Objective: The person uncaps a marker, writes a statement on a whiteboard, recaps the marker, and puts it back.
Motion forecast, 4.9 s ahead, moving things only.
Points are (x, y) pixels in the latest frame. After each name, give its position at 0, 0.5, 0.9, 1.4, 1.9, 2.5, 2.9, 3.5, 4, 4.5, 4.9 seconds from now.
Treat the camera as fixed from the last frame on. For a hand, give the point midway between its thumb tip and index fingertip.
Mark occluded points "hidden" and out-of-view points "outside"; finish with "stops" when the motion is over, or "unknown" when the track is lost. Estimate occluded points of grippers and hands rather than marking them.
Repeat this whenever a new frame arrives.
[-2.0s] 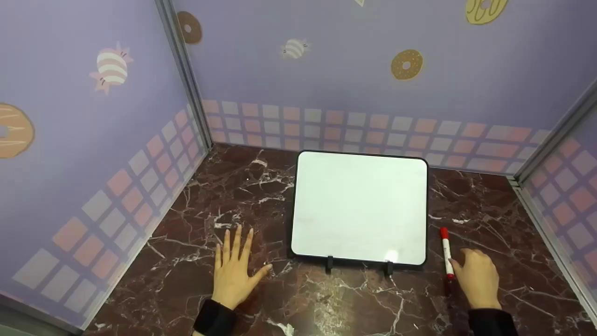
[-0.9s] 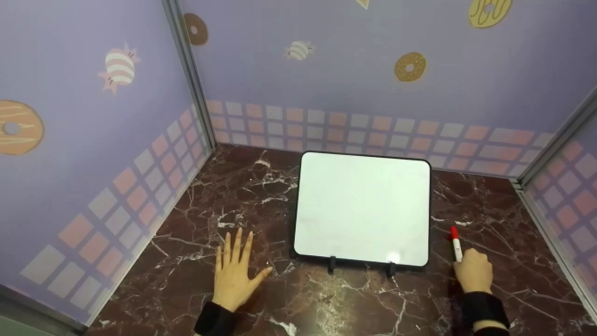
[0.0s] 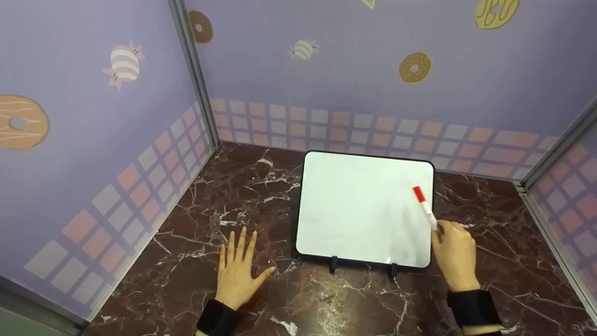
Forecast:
white marker pen with red end: (431, 217) (376, 236) (353, 253) (345, 258) (347, 255) (361, 243) (363, 243) (363, 244) (359, 242) (355, 246) (359, 241)
red marker cap: (419, 194) (353, 227) (329, 254) (321, 258) (322, 254) (278, 221) (259, 226) (256, 234) stops
left hand: (262, 247) (277, 247) (310, 249) (320, 255) (321, 251) (279, 218) (256, 222) (255, 232) (284, 211) (346, 242) (342, 241)
right hand: (432, 222) (385, 238) (361, 249) (349, 253) (354, 250) (371, 241) (374, 242) (373, 242) (369, 239) (361, 238) (357, 233)

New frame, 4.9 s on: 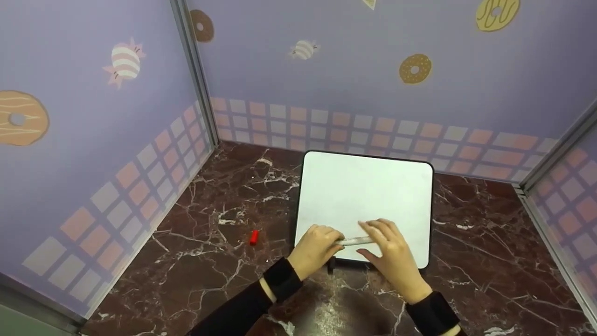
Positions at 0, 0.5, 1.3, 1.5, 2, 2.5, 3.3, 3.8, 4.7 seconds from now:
white marker pen with red end: (357, 241) (360, 235) (360, 226) (362, 216) (344, 200) (334, 193) (335, 200) (343, 199) (341, 207)
left hand: (341, 240) (344, 235) (329, 211) (300, 191) (295, 204) stops
right hand: (355, 233) (356, 229) (357, 219) (357, 209) (332, 193) (323, 187) (324, 194) (332, 192) (331, 203)

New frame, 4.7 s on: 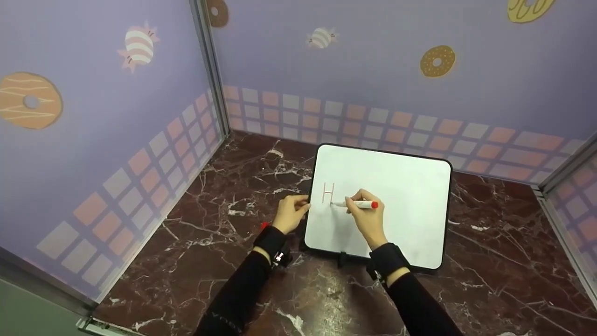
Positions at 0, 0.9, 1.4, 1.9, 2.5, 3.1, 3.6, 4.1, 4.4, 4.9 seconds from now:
white marker pen with red end: (355, 203) (359, 201) (366, 206) (372, 194) (371, 205) (381, 198) (379, 198) (385, 209) (390, 205) (393, 206)
right hand: (345, 198) (348, 195) (356, 199) (361, 186) (361, 198) (370, 190) (368, 191) (375, 202) (380, 198) (382, 200)

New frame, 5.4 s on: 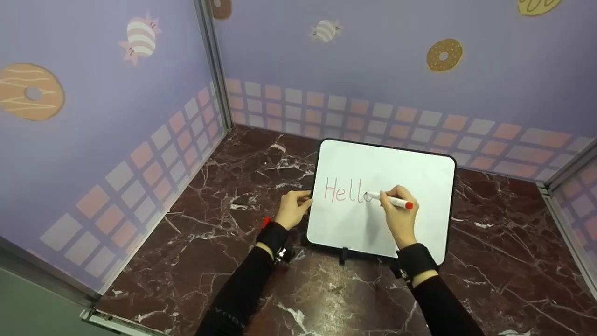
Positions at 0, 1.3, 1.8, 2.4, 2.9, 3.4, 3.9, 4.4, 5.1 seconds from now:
white marker pen with red end: (390, 199) (410, 209) (414, 203) (419, 206) (426, 206) (429, 211) (425, 206) (435, 210) (437, 217)
right hand: (380, 192) (401, 201) (405, 195) (411, 199) (416, 198) (420, 202) (417, 198) (426, 202) (427, 209)

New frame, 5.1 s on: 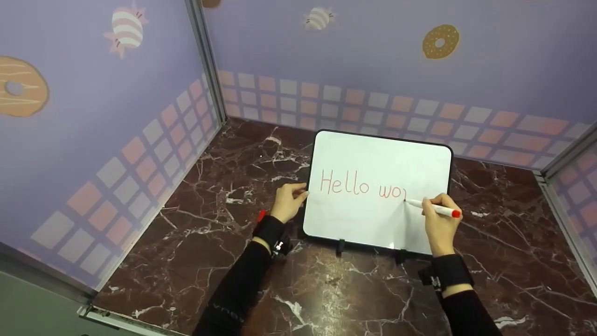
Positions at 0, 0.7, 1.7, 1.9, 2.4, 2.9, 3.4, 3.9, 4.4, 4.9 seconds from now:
white marker pen with red end: (433, 207) (441, 197) (443, 209) (452, 208) (448, 205) (454, 205) (454, 198) (456, 210) (465, 202) (462, 199)
right hand: (423, 199) (432, 187) (436, 200) (443, 199) (439, 197) (444, 195) (444, 189) (447, 200) (456, 192) (452, 189)

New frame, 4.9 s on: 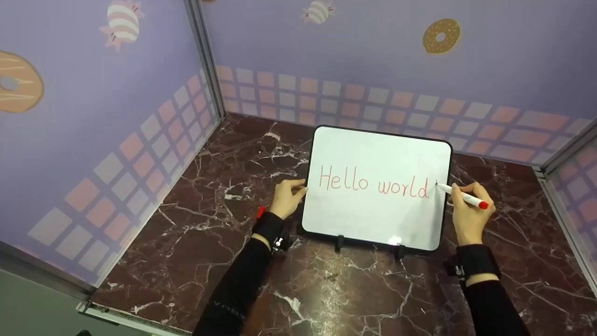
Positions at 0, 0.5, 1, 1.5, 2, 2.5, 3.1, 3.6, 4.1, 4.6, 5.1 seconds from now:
white marker pen with red end: (462, 195) (465, 207) (462, 208) (471, 206) (479, 203) (475, 214) (473, 222) (417, 219) (398, 220) (388, 223) (384, 218)
red marker cap: (260, 212) (260, 212) (260, 212) (260, 212) (260, 212) (261, 210) (275, 198) (333, 204) (351, 211) (355, 217) (349, 213)
left hand: (304, 180) (304, 180) (304, 180) (304, 180) (275, 176) (257, 208) (275, 195) (329, 203) (347, 210) (353, 216) (348, 213)
right hand: (452, 185) (454, 196) (452, 198) (462, 196) (470, 193) (469, 203) (465, 210) (408, 207) (388, 211) (376, 214) (383, 208)

